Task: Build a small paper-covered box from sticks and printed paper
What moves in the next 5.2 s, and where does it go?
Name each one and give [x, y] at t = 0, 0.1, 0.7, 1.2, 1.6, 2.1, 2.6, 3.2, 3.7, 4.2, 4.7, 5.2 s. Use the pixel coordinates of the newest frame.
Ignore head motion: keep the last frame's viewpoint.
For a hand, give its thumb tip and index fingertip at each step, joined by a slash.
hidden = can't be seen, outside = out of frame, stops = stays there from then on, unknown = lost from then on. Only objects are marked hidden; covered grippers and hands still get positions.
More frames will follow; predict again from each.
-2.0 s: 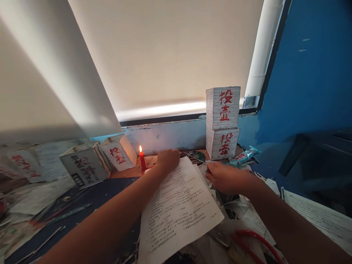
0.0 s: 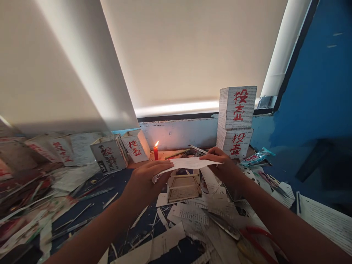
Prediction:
printed paper sheet: [186, 164] [187, 162] [184, 150] [184, 161] [181, 161] [178, 159] [170, 157] [170, 159] [170, 161] [175, 161] [174, 162] [172, 161]
stick box frame with paper sides: [184, 186] [184, 186] [184, 186] [184, 186] [184, 186] [173, 194] [173, 191] [174, 189] stops
translucent hot glue stick: [199, 150] [199, 147] hidden hidden hidden [205, 136] [169, 139] [159, 143] stops
left hand: [170, 172]/[175, 168] [172, 167]/[175, 166] [163, 152]/[145, 167] [166, 163]/[154, 175] [164, 166]/[167, 160] [149, 168]/[161, 166] [137, 183]/[152, 161] [140, 179]/[151, 166] [140, 178]/[151, 166] [143, 180]/[154, 169] [143, 181]/[155, 169] [141, 178]/[152, 168]
right hand: [205, 163]/[198, 160] [205, 159]/[199, 159] [205, 163]/[199, 167] [201, 170]/[194, 174] [204, 168]/[204, 171] [216, 141]/[208, 138] [173, 138]/[172, 139] [163, 143]/[163, 142] stops

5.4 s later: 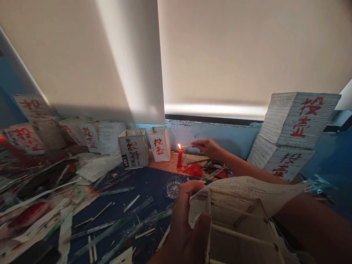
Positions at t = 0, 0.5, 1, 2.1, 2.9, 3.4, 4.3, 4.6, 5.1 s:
printed paper sheet: [246, 189] [246, 189] [246, 190] [246, 191] [257, 197] [258, 200] [246, 200] [251, 200] [243, 197]
stick box frame with paper sides: [241, 232] [242, 232] [242, 233] [243, 233] [246, 251] [249, 261] outside [250, 263] outside
translucent hot glue stick: [189, 146] [189, 146] [188, 146] [191, 142] [265, 143] [263, 157] [257, 212] [266, 208] [253, 210]
left hand: [204, 210]/[204, 187] [206, 208]/[205, 187] [206, 208]/[205, 188] [205, 206]/[204, 187] [230, 187]/[227, 191] [227, 186]/[220, 199] [228, 189]/[226, 204] [228, 190]/[221, 208] [228, 187]/[222, 207]
right hand: [193, 148]/[192, 146] [193, 148]/[192, 146] [193, 148]/[192, 145] [198, 143]/[196, 141] [285, 140]/[275, 147] unknown

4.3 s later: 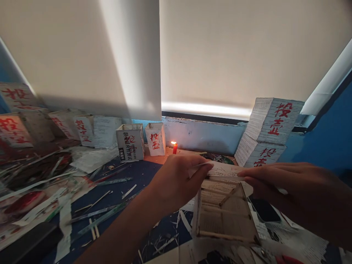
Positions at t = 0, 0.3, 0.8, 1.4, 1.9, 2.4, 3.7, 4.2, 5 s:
printed paper sheet: [224, 173] [228, 172] [223, 171] [225, 173] [230, 175] [226, 174] [228, 174] [236, 177] [233, 179]
translucent hot glue stick: [231, 180] [238, 179] [227, 176] [232, 174] [253, 180] [238, 175] [247, 177] [285, 134] [239, 157]
left hand: [212, 166]/[211, 178] [213, 166]/[207, 181] [212, 164]/[208, 180] [210, 174]/[207, 187] [210, 174]/[203, 188] [211, 173]/[202, 188] [213, 173]/[202, 187] [213, 171]/[208, 183] outside/[196, 162]
right hand: [253, 186]/[238, 181] [265, 187]/[251, 180] [248, 182]/[237, 179] [257, 183]/[242, 177] [278, 182]/[264, 178] [261, 180]/[247, 175] [269, 181]/[253, 174] [322, 145]/[308, 129] [273, 150]/[237, 155]

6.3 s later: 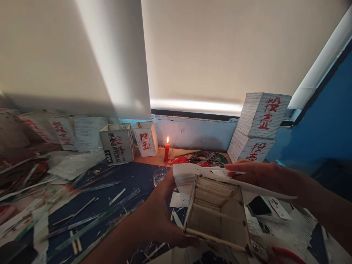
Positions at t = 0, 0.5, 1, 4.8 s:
printed paper sheet: [223, 177] [223, 177] [222, 178] [230, 177]
stick box frame with paper sides: [217, 214] [217, 214] [218, 214] [221, 209]
translucent hot glue stick: [223, 172] [222, 171] [209, 167] hidden
left hand: [192, 257]/[193, 171] [193, 255]/[193, 172] [194, 255]/[195, 172] [204, 248]/[201, 175]
right hand: [268, 160]/[228, 168] [270, 162]/[230, 170] [242, 154]/[208, 164] [272, 165]/[243, 181]

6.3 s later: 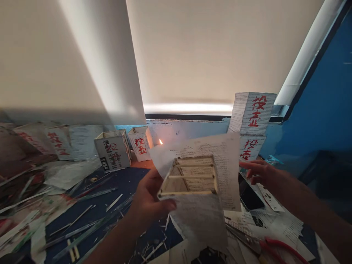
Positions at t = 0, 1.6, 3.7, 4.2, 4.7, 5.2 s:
printed paper sheet: [203, 150] [234, 196] hidden [225, 193] [224, 197] [224, 197]
stick box frame with paper sides: [193, 199] [206, 215] hidden [205, 205] stops
right hand: [262, 163]/[243, 166] [210, 176]/[216, 178] unknown

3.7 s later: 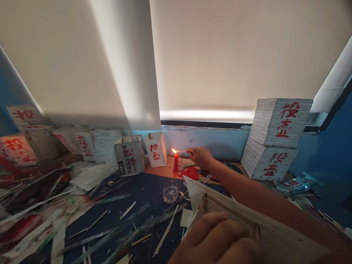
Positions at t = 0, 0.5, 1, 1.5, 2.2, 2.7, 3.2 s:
printed paper sheet: hidden [269, 231] [271, 238] stops
stick box frame with paper sides: hidden [241, 242] [246, 246] [245, 245] [245, 244] [246, 246] [247, 246]

